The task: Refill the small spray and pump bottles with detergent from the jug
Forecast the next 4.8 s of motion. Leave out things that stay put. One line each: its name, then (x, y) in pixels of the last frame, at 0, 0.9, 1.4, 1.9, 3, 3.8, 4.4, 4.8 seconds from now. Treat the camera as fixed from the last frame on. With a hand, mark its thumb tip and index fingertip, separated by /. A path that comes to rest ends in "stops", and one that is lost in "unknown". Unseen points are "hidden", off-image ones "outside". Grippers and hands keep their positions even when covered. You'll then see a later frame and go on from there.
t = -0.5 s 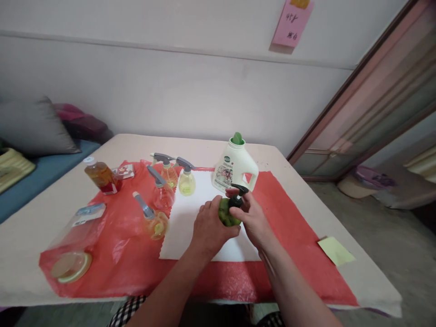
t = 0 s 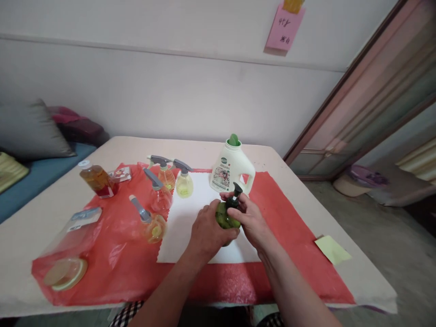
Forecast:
dark green pump bottle: (227, 214) (228, 223) (231, 221) (263, 214) (258, 179) stops
clear amber-yellow spray bottle: (155, 227) (155, 227) (155, 227) (155, 227) (155, 227) (192, 209) (246, 258) (203, 204)
grey and peach spray head: (140, 210) (140, 210) (140, 210) (140, 210) (140, 210) (210, 192) (284, 174) (277, 195)
left hand: (234, 228)/(225, 206) (236, 227)/(226, 203) (238, 225)/(226, 199) (242, 222)/(224, 200) (220, 212)/(226, 213) (201, 215)/(201, 213) (244, 249)/(255, 238) (211, 206)/(201, 196)
right hand: (228, 207)/(228, 198) (229, 211)/(228, 198) (239, 211)/(236, 203) (269, 191)/(269, 192) unknown

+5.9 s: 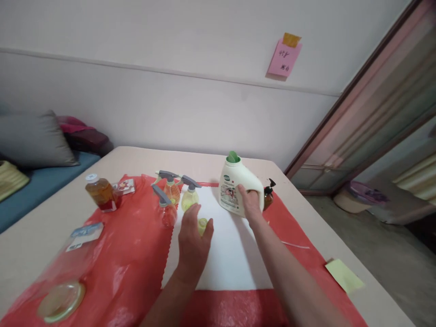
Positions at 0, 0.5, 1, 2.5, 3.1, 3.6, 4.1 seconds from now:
pale green detergent jug: (238, 188) (281, 214) (286, 224) (287, 228) stops
left hand: (209, 220)/(201, 206) (245, 224)/(232, 213) (237, 218)/(235, 219) (222, 221)/(229, 220) stops
right hand: (239, 183)/(243, 182) (257, 221)/(273, 188) (257, 230)/(266, 197) (253, 231)/(255, 202) (253, 232)/(254, 202) (252, 233)/(250, 205) (251, 233)/(250, 204)

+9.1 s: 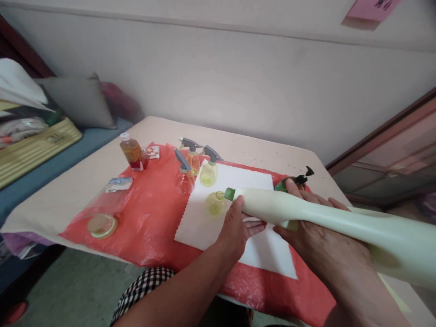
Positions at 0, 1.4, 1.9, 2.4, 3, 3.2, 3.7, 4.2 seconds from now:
pale green detergent jug: (328, 219) (329, 219) (323, 215) (299, 176) (248, 166) stops
clear amber-yellow spray bottle: (215, 203) (215, 203) (215, 203) (215, 203) (215, 203) (215, 203) (217, 203) (237, 209)
grey and peach spray head: hidden hidden hidden (280, 225) (280, 225) (280, 225) (312, 201) (415, 193)
left hand: (240, 196)/(251, 199) (240, 195)/(251, 199) (243, 197)/(251, 201) (224, 188)/(225, 191) (213, 182)/(212, 183) (217, 189)/(211, 185) (222, 214)/(214, 190) (240, 222)/(235, 197)

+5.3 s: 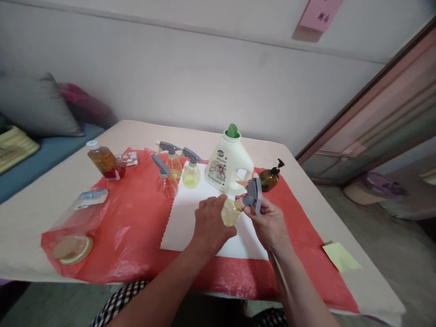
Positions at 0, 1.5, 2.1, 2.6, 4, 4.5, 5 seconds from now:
clear amber-yellow spray bottle: (230, 212) (248, 222) (255, 216) (259, 216) (261, 215) (262, 218) (255, 214)
grey and peach spray head: (253, 193) (289, 189) (300, 186) (305, 184) (312, 185) (302, 180) (315, 189)
left hand: (228, 226)/(226, 198) (235, 206)/(233, 203) (265, 235)/(235, 203) (253, 218)/(249, 208) (267, 235)/(243, 203) (256, 216)/(253, 210) (263, 229)/(237, 201)
right hand: (242, 208)/(243, 198) (271, 195)/(261, 199) (288, 192)/(275, 195) (292, 191)/(280, 193) (293, 189)/(276, 190) (298, 193)/(282, 190) (295, 191)/(285, 191)

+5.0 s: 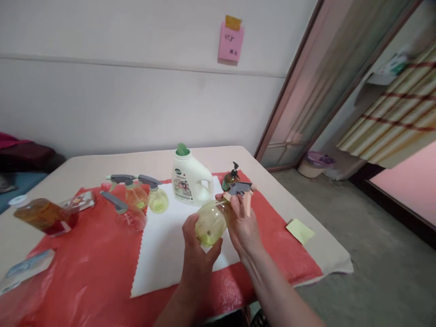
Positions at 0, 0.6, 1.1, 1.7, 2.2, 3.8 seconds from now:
clear amber-yellow spray bottle: (211, 224) (217, 234) (250, 206) (240, 180) stops
grey and peach spray head: (240, 191) (234, 188) (266, 175) (247, 166) stops
clear pale yellow spray bottle: (157, 200) (157, 200) (157, 200) (157, 200) (157, 200) (196, 240)
grey and pale green spray head: (150, 182) (150, 182) (150, 182) (150, 182) (150, 182) (282, 171)
left hand: (220, 237)/(196, 216) (202, 223)/(222, 233) (200, 223)/(202, 227) (194, 220)/(194, 223) (187, 246)/(195, 243) (191, 245)/(192, 232)
right hand: (232, 194)/(227, 196) (237, 198)/(225, 197) (257, 182)/(256, 183) (246, 171)/(251, 170) unknown

